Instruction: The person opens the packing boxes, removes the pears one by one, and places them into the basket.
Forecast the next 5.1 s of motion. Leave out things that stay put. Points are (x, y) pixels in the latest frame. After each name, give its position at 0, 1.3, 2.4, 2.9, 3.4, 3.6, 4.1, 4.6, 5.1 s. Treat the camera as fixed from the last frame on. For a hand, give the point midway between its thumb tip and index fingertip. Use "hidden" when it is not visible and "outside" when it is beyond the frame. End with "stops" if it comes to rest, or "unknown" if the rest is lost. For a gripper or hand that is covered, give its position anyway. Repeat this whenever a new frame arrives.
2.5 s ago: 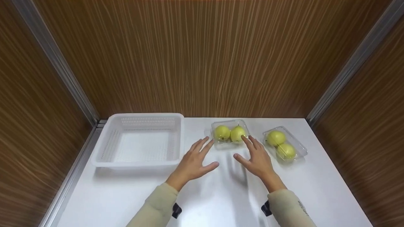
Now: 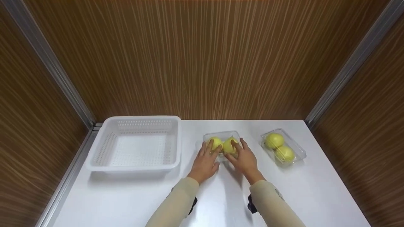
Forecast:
clear plastic clamshell box: (222, 146) (216, 161) stops
round yellow pear: (215, 144) (208, 160) (211, 160) hidden hidden hidden hidden hidden hidden
tapered yellow pear: (230, 146) (225, 163) (221, 167) stops
left hand: (223, 152) (216, 169) (223, 166) (224, 166) (223, 166) (223, 166) (223, 164) stops
right hand: (232, 146) (226, 164) (223, 164) (223, 164) (227, 162) stops

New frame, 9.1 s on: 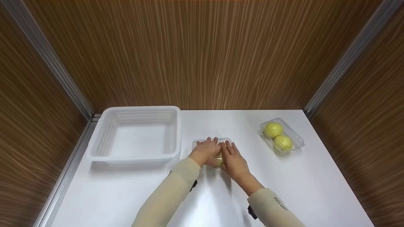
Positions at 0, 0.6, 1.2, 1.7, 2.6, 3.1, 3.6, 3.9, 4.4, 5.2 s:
clear plastic clamshell box: (212, 153) (215, 155) (215, 158) (217, 159) (219, 161) (218, 160) (219, 156) stops
round yellow pear: hidden (209, 155) (209, 159) (209, 161) (208, 165) stops
tapered yellow pear: (219, 159) (220, 157) (222, 161) (226, 165) (226, 169) stops
left hand: (224, 153) (218, 156) (219, 157) (220, 155) (218, 145) (215, 135) (206, 135) (211, 145) (207, 149) (217, 161)
right hand: (226, 152) (227, 152) (229, 154) (229, 152) (230, 145) (234, 137) (240, 135) (237, 140) (236, 147) (231, 157)

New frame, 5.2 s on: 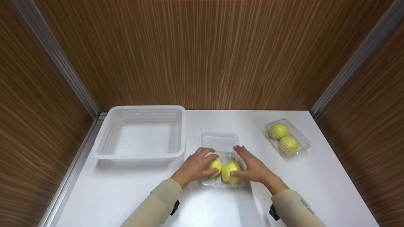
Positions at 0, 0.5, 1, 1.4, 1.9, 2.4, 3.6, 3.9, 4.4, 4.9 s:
round yellow pear: (214, 167) (215, 168) (216, 163) (216, 162) (218, 162) (217, 161) (217, 158) (217, 155) (205, 166) (178, 176)
left hand: (221, 161) (221, 167) (222, 161) (222, 159) (225, 160) (224, 158) (223, 155) (223, 153) (209, 162) (182, 171)
right hand: (236, 158) (240, 163) (242, 180) (239, 179) (243, 178) stops

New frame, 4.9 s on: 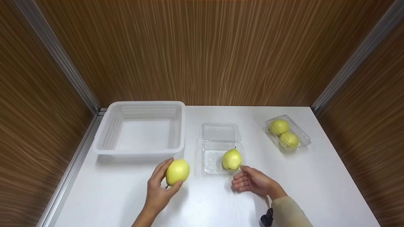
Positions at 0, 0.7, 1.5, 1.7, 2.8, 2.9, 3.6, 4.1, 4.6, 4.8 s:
round yellow pear: (177, 172) (179, 179) (169, 172) (159, 160) (125, 141) (123, 140) (118, 138) (120, 139) (123, 141) (125, 142)
left hand: (182, 167) (183, 174) (172, 165) (162, 156) (129, 135) (127, 135) (121, 132) (124, 134) (127, 136) (128, 137)

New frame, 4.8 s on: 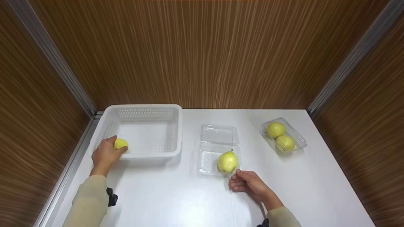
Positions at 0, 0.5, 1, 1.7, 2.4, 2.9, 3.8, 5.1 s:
left hand: (125, 140) (125, 142) (146, 139) (222, 159) (234, 159) stops

